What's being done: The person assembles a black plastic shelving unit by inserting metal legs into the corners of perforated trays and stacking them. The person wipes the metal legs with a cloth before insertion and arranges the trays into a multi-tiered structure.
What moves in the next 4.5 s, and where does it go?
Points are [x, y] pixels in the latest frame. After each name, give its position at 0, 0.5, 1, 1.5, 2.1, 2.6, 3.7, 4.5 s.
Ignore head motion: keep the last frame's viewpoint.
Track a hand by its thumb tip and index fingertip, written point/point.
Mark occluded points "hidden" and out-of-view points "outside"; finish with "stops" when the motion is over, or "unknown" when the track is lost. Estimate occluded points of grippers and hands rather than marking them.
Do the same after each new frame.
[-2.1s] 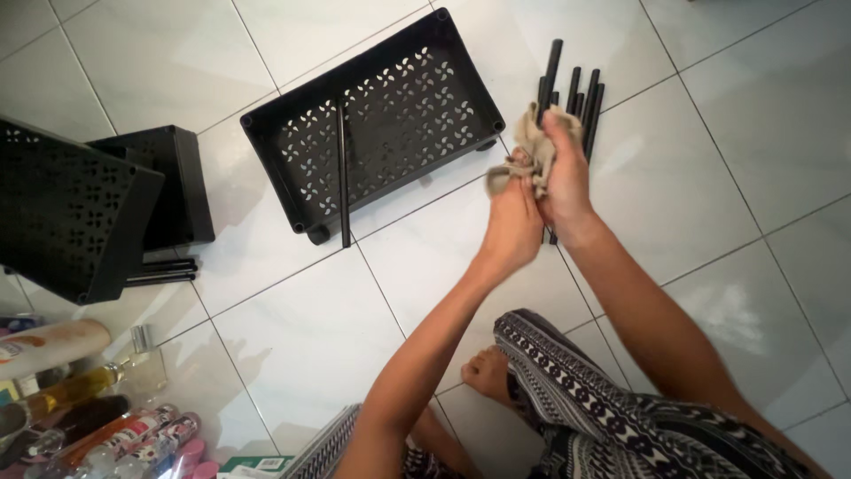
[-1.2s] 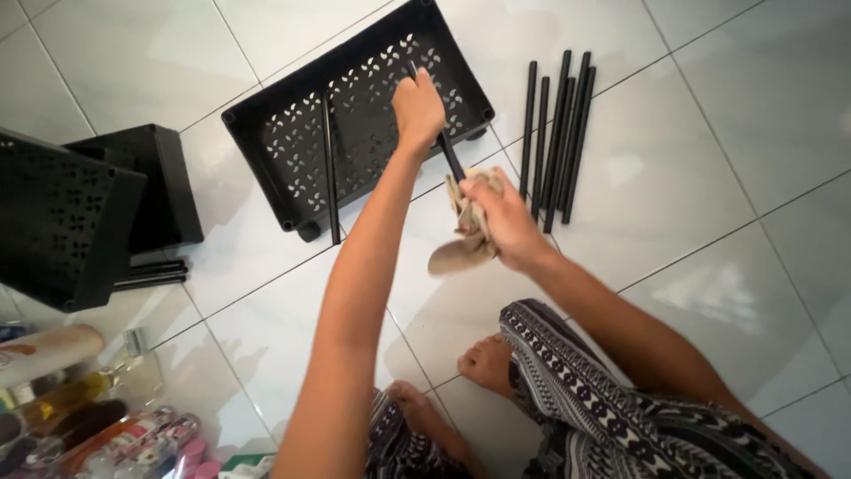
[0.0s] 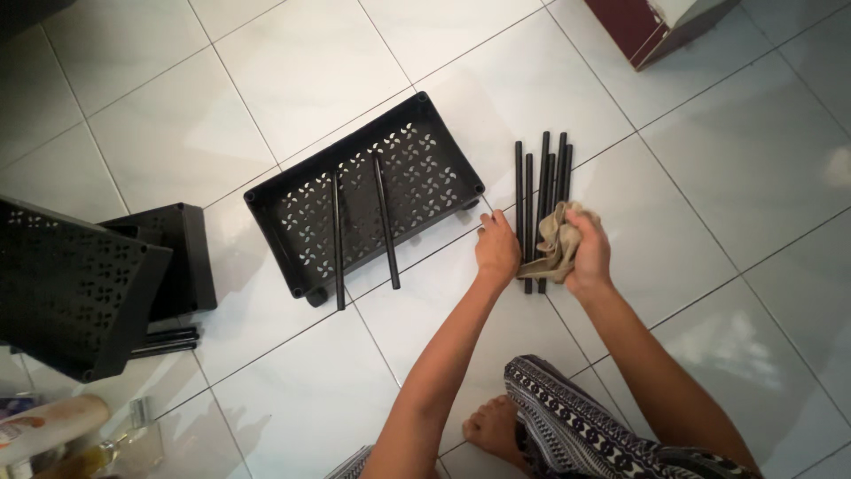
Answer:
beige cloth: [558, 245] [561, 240] [530, 221] [494, 208] [424, 284] [494, 283] [556, 271] [548, 185]
black metal rod: [519, 200] [519, 207] [545, 237] [494, 264] [330, 295] [316, 278] [453, 169] [453, 169]
black metal rod: hidden hidden hidden hidden hidden hidden [515, 194] [550, 257]
left hand: [512, 235]/[498, 222] [512, 229]/[502, 224] [543, 267]/[532, 270] [507, 240]/[499, 260] [326, 139]/[349, 148] [345, 162]/[356, 183] [514, 213]/[504, 201] [532, 198]/[519, 210]
right hand: [574, 215]/[570, 211] [589, 211]/[588, 205] [541, 174]/[543, 184] [491, 180]/[490, 181] [405, 261]/[401, 261] [479, 256]/[483, 252] [567, 239]/[564, 237] [551, 158]/[543, 166]

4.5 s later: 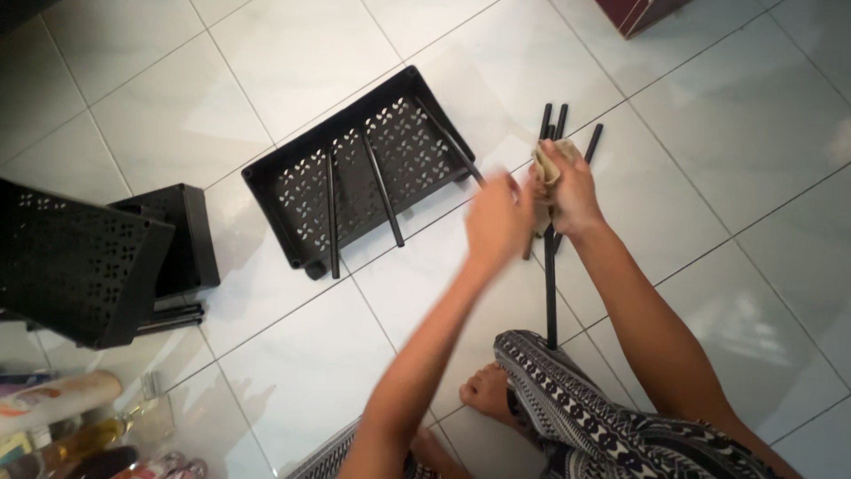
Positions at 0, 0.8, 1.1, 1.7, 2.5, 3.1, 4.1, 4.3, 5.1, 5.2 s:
beige cloth: [548, 170] [493, 205] [484, 207] [461, 203] [523, 252] stops
black perforated tray with wheels: [360, 169] [360, 169] [360, 169] [360, 169] [360, 169] [360, 169] [383, 198] [386, 193] [384, 182] [384, 182]
black metal rod: [332, 210] [332, 210] [332, 210] [332, 210] [332, 210] [369, 244] [346, 309] [354, 291] [368, 273] [368, 273]
black metal rod: [551, 239] [507, 211] [492, 198] [416, 130] [282, 245] [346, 289] [354, 334] [352, 334] [285, 139] [274, 141]
left hand: [530, 179]/[518, 193] [455, 130]/[464, 132] [451, 116]/[463, 142] [364, 78]/[384, 83] [303, 229]/[286, 238] [358, 273]/[353, 276] [360, 282]/[360, 292] [361, 281]/[359, 292] [245, 167]/[243, 153] [284, 203]/[263, 177]
right hand: [548, 140]/[541, 149] [493, 154]/[482, 175] [482, 150]/[474, 165] [455, 155]/[449, 179] [452, 224]/[462, 210] [377, 237]/[384, 234] [347, 321]/[340, 312] [353, 313]/[353, 307] [281, 178]/[286, 179] [270, 180]/[274, 179]

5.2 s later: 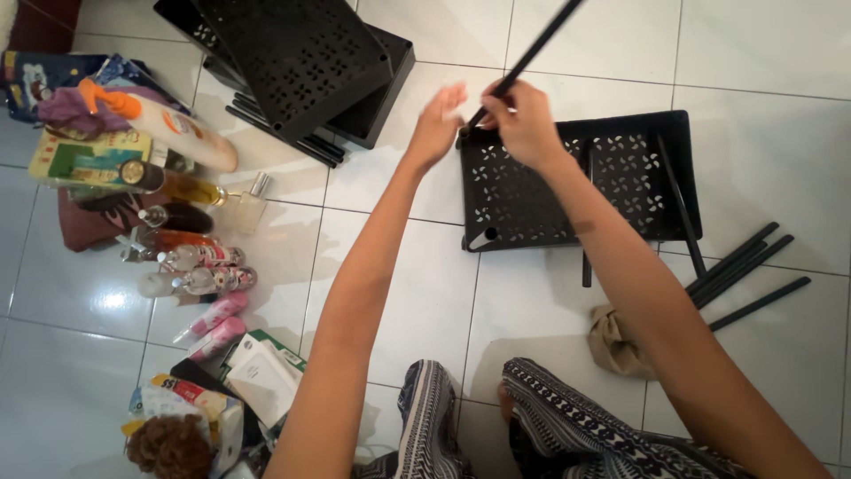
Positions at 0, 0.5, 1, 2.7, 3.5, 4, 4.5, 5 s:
black perforated tray with wheels: [580, 181] [580, 168] [575, 169] [533, 224] [568, 253] [547, 219] [539, 216] [532, 221]
black metal rod: [588, 213] [588, 213] [588, 213] [588, 213] [629, 271] [811, 135] [741, 146] [722, 140]
black metal rod: [523, 64] [475, 66] [463, 85] [414, 108] stops
left hand: [464, 118]/[467, 80] [469, 150]/[448, 106] [465, 151]/[442, 112] [442, 151]/[439, 144] [669, 301]/[673, 288] [637, 193]/[642, 161] [653, 186]/[671, 161] [645, 178]/[663, 164]
right hand: [486, 95]/[488, 97] [467, 106]/[469, 106] [463, 114]/[460, 111] unknown

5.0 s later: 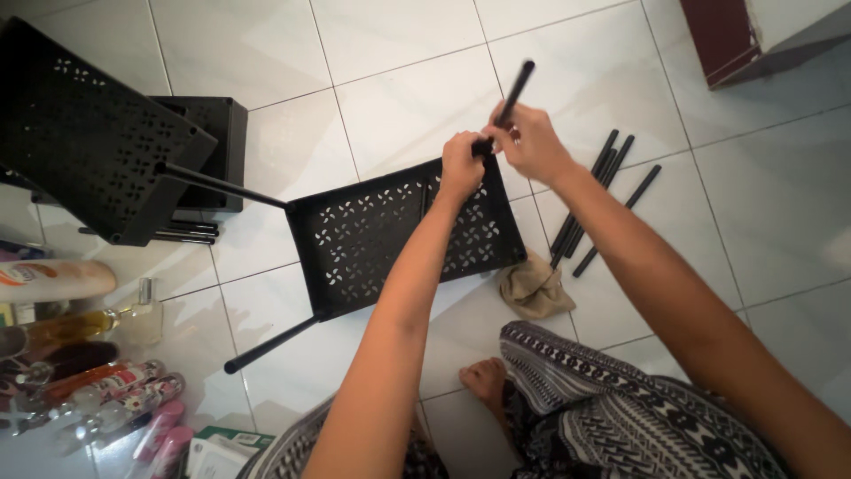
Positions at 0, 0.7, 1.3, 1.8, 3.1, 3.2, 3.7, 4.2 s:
black perforated tray with wheels: [406, 234] [389, 216] [389, 221] [390, 214] [347, 261] [347, 261] [377, 224] [380, 223]
black metal rod: [507, 109] [452, 63] [447, 75] stops
black metal rod: [424, 200] [404, 210] [563, 152] [564, 169] [562, 191] stops
black metal rod: [223, 186] [223, 186] [223, 186] [223, 186] [223, 186] [192, 230] [192, 240] [185, 219]
left hand: [480, 154]/[486, 139] [429, 225]/[402, 199] [523, 222]/[508, 196] [506, 229]/[502, 203] [193, 294]/[170, 304] [250, 278]/[229, 293] [284, 252]/[275, 252] [250, 239]/[229, 234]
right hand: [493, 124]/[496, 124] [451, 105]/[450, 88] [575, 101]/[571, 139] [577, 127]/[577, 166] [175, 276]/[158, 218] [134, 279]/[147, 249] [162, 267]/[183, 240] [152, 223]/[190, 212]

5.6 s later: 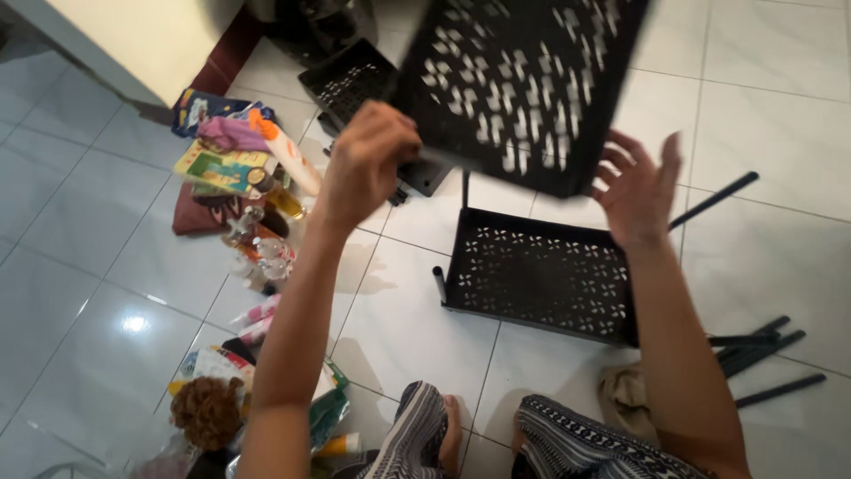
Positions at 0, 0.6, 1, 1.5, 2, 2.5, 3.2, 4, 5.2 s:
black perforated tray: [519, 77] [637, 166] [593, 194] [582, 207] [605, 206] [635, 185] [618, 201] [575, 236] [582, 193]
left hand: [407, 146]/[413, 146] [544, 167]/[523, 124] [508, 201]/[512, 191] [489, 220]/[502, 215] [493, 207]/[494, 203] [391, 220]/[402, 220] [407, 220]/[418, 224] [504, 239]/[502, 237] [391, 197]/[389, 201]
right hand: [673, 140]/[605, 135] [701, 193]/[699, 183] [662, 214]/[653, 199] [669, 223]/[649, 215] [669, 207]/[660, 203] [668, 192]/[680, 204] [663, 223]/[661, 212] [632, 245]/[625, 237] [582, 208]/[580, 207]

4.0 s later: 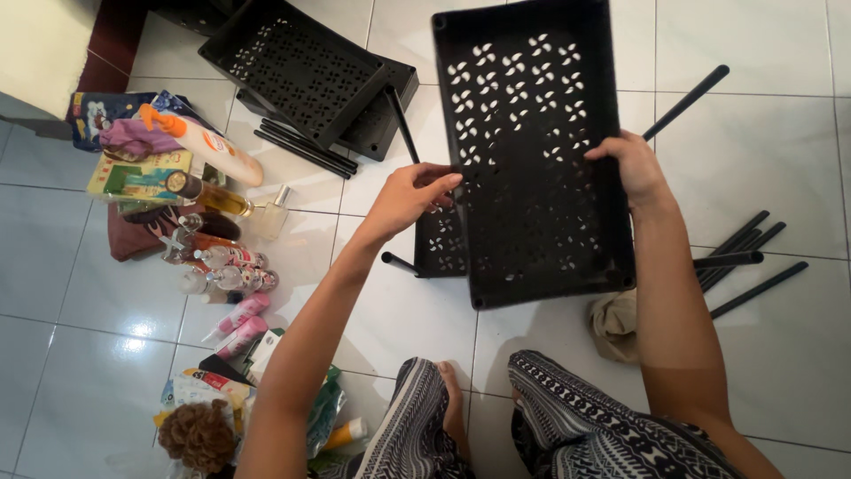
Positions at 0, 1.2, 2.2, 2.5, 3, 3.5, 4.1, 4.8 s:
black perforated tray: [535, 153] [533, 89] outside [540, 32] [582, 39] [569, 67] [557, 73] [560, 90]
black metal rod: [403, 126] [403, 126] [416, 106] [375, 59] [397, 89] [403, 119] [404, 118] [410, 122]
left hand: [451, 177]/[452, 174] [329, 148]/[329, 153] [432, 90]/[436, 87] [391, 51]/[386, 44] [415, 62]/[407, 21] [409, 66]/[405, 27] [403, 67]/[404, 49] [404, 71]/[407, 60]
right hand: [597, 151]/[588, 143] [542, 116]/[540, 115] [621, 32]/[603, 27] [629, 99]/[604, 73] [736, 69]/[692, 54] [720, 85]/[668, 85] [680, 108]/[640, 93] [658, 130]/[626, 120]

